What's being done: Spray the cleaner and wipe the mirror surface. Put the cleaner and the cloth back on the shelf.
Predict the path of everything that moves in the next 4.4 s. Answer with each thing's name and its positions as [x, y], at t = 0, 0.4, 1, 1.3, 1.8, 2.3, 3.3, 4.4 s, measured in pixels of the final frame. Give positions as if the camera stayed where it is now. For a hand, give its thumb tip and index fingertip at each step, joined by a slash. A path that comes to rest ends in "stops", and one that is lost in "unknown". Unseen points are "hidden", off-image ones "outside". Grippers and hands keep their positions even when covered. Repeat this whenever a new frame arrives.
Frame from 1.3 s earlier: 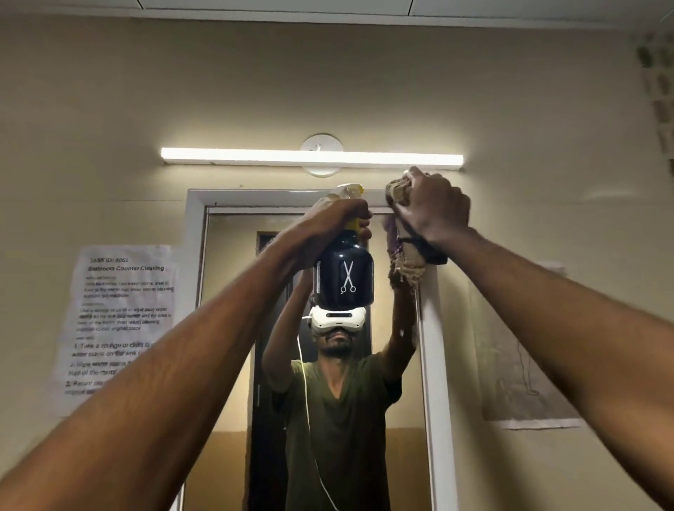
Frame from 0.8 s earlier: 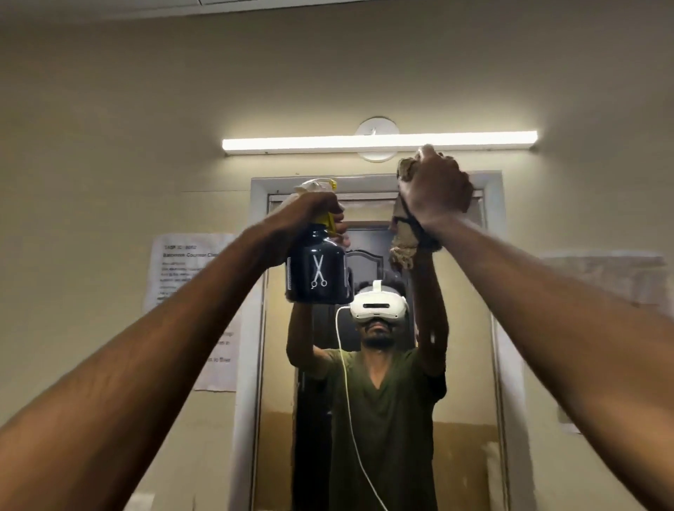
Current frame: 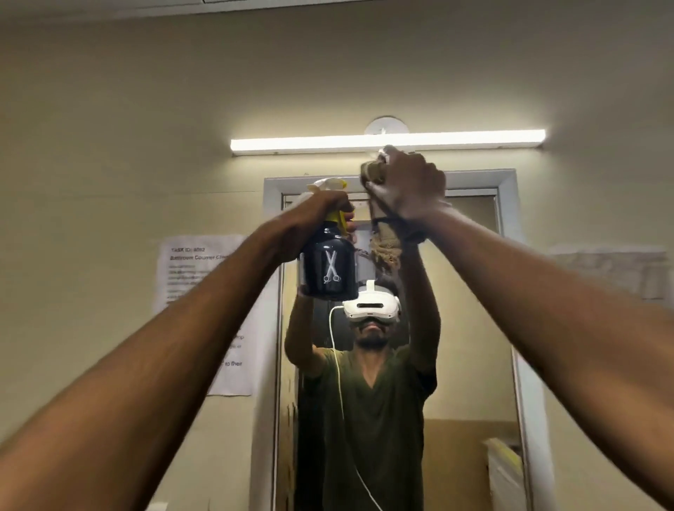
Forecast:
dark spray bottle with scissors logo: [329, 255] [421, 255] [391, 251] [359, 307] outside outside hidden outside
brown cleaning cloth: [383, 216] [533, 212] [472, 216] [449, 272] outside outside hidden outside
left hand: [353, 206]/[353, 212] [449, 208]/[446, 214] [415, 203]/[413, 206] [385, 254]/[381, 253] outside outside unknown
right hand: [366, 181]/[381, 162] [513, 178]/[536, 158] [448, 179]/[469, 161] [427, 225]/[448, 212] outside outside unknown

